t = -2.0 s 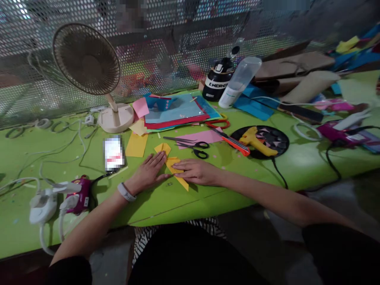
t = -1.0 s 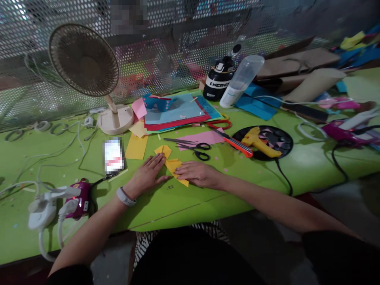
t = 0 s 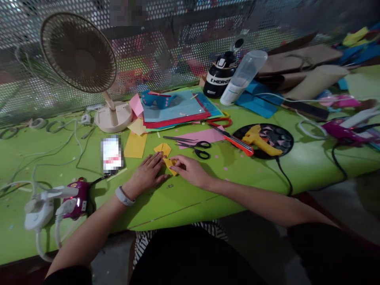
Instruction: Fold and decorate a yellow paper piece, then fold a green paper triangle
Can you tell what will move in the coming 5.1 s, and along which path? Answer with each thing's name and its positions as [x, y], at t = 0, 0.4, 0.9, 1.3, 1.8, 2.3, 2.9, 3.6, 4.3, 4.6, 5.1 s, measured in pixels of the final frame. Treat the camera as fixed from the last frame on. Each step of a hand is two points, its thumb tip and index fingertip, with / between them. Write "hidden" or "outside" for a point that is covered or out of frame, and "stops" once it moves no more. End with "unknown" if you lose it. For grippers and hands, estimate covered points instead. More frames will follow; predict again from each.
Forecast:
left hand: [170, 178]/[166, 159] [170, 177]/[167, 159] [160, 162]/[153, 145] [155, 164]/[161, 158] [163, 171]/[164, 159] [161, 168]/[163, 159] [165, 170]/[164, 159] [165, 170]/[165, 158] [166, 169]/[165, 158] [163, 167]/[165, 158] [164, 172]/[165, 158]
right hand: [169, 167]/[169, 164] [170, 170]/[170, 164] [174, 182]/[171, 183] [173, 184]/[175, 184] [168, 179]/[177, 179] [170, 176]/[176, 179] [170, 177]/[177, 178] [170, 177]/[177, 178] [170, 178]/[177, 178] [171, 180]/[175, 178] [172, 182]/[177, 183]

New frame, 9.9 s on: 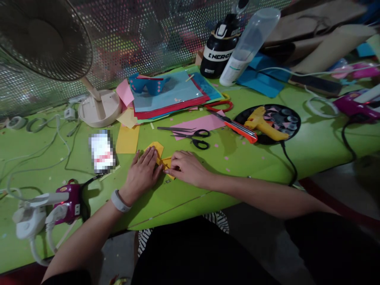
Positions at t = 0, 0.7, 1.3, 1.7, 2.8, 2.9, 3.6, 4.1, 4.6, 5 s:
left hand: [162, 166]/[159, 151] [163, 167]/[159, 153] [163, 168]/[160, 153] [163, 168]/[160, 154] [171, 185]/[165, 179] [171, 181]/[165, 186] [173, 179]/[171, 181] [173, 178]/[168, 182] [171, 181]/[169, 186] [172, 182]/[170, 187]
right hand: [165, 171]/[173, 174] [167, 171]/[176, 172] [177, 207]/[166, 172] [184, 211]/[170, 175] [180, 205]/[170, 177] [180, 205]/[172, 177] [180, 203]/[175, 175] [188, 193]/[181, 169] [179, 174]/[184, 175] [178, 176]/[188, 172]

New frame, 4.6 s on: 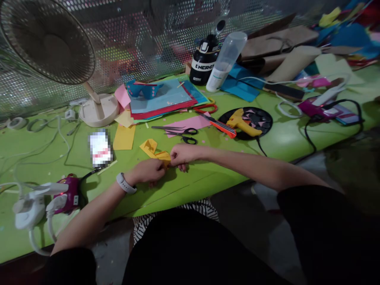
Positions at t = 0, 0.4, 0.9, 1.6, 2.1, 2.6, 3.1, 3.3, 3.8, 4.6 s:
left hand: [163, 172]/[161, 178] [164, 174]/[162, 178] [166, 174]/[163, 177] [171, 171]/[163, 179] [170, 171]/[159, 185] [169, 173]/[157, 186] [157, 170]/[151, 180] [160, 166]/[155, 164] [153, 157]/[153, 153] [136, 144]/[139, 136]
right hand: [170, 167]/[175, 167] [170, 168]/[179, 165] [168, 170]/[179, 165] [168, 170]/[179, 165] [167, 169]/[180, 165] [168, 170]/[179, 165] [167, 167]/[179, 164] [164, 166]/[178, 165] [160, 165]/[160, 157] [172, 142]/[168, 140]

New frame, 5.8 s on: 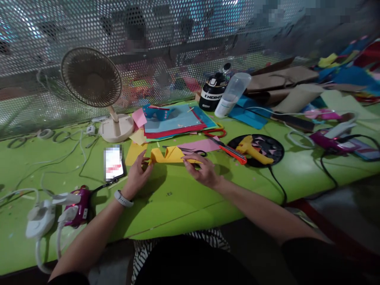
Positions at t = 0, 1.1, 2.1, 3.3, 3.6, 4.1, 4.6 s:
folded yellow paper glasses: [167, 156] [165, 150] [160, 161] [165, 164] [162, 160] [164, 164] [164, 163]
left hand: [154, 163]/[146, 150] [148, 158]/[145, 153] [144, 158]/[145, 155] [159, 174]/[156, 157] [147, 166]/[143, 158] [148, 172]/[144, 161] [147, 171]/[146, 162]
right hand: [185, 162]/[182, 160] [186, 154]/[187, 146] [187, 151]/[182, 152] [183, 158]/[184, 163] [181, 159]/[182, 163] [181, 164]/[183, 167] [180, 165]/[182, 169]

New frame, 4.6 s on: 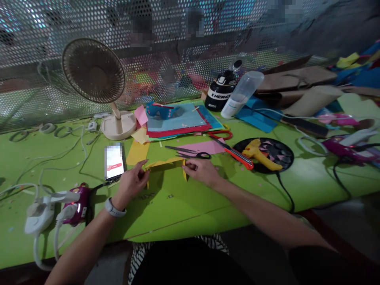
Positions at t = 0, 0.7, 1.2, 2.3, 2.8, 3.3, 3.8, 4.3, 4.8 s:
folded yellow paper glasses: [166, 164] [167, 162] [168, 166] [170, 128] [156, 134] [159, 147] [162, 159] [159, 161] [156, 154]
left hand: [148, 171]/[148, 162] [151, 173]/[149, 160] [144, 171]/[147, 162] [152, 174]/[153, 173] [150, 172]/[151, 166] [131, 159]/[150, 156] [154, 177]/[156, 169] [152, 177]/[151, 167] [146, 168]/[134, 150]
right hand: [183, 167]/[185, 170] [186, 160]/[187, 164] [171, 152]/[177, 157] [157, 154]/[159, 146] [159, 140]/[162, 142] unknown

